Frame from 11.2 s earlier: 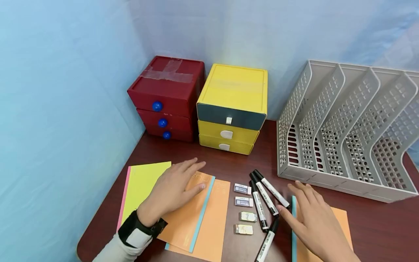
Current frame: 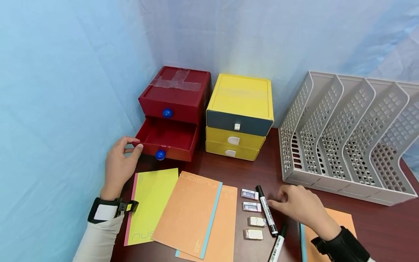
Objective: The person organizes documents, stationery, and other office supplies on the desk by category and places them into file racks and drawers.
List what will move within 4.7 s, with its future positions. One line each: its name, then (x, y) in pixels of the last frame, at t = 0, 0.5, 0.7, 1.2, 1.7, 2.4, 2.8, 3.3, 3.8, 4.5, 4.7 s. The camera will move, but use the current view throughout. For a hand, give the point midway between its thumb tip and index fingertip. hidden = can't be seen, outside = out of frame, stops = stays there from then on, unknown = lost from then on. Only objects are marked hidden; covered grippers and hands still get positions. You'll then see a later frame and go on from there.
white marker with black cap: (266, 211) (266, 211) (269, 209) (269, 190) (235, 163) (169, 137) (163, 140) (162, 145) (162, 144) (166, 145) (166, 145)
right hand: (275, 202) (270, 211) (270, 211) (271, 193) (238, 166) (175, 139) (168, 141) (169, 144) (174, 141) (247, 171) (272, 217)

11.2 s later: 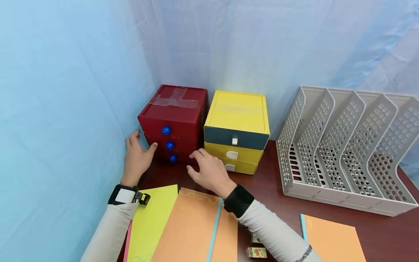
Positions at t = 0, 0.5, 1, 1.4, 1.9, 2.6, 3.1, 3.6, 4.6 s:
red top drawer with blue knob: (168, 129) (168, 129) (168, 129) (168, 129) (168, 127) (163, 133) (159, 140) stops
white eraser with dark blue label: hidden hidden (249, 211) (249, 211) (249, 211) (249, 211) (249, 211) (249, 207) (224, 177)
left hand: (149, 137) (169, 146) (185, 157) (167, 135) (169, 129) (162, 141) (155, 154) (154, 158) (153, 158)
right hand: (191, 162) (208, 168) (221, 174) (221, 180) (237, 193) (255, 202) (256, 208) (250, 207) (229, 177)

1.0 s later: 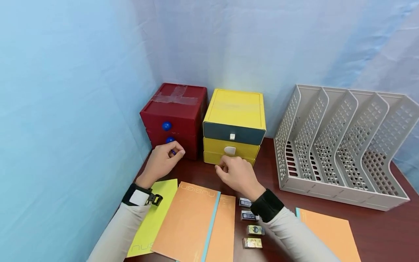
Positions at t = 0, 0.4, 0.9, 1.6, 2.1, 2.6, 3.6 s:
red top drawer with blue knob: (168, 124) (168, 124) (169, 123) (164, 129) (160, 135) stops
white eraser with dark blue label: (245, 203) (245, 203) (245, 203) (245, 203) (245, 203) (245, 199) (221, 167)
left hand: (185, 152) (168, 131) (170, 125) (163, 136) (157, 148) (155, 151) (154, 151)
right hand: (219, 168) (219, 174) (234, 186) (252, 195) (253, 201) (247, 200) (226, 170)

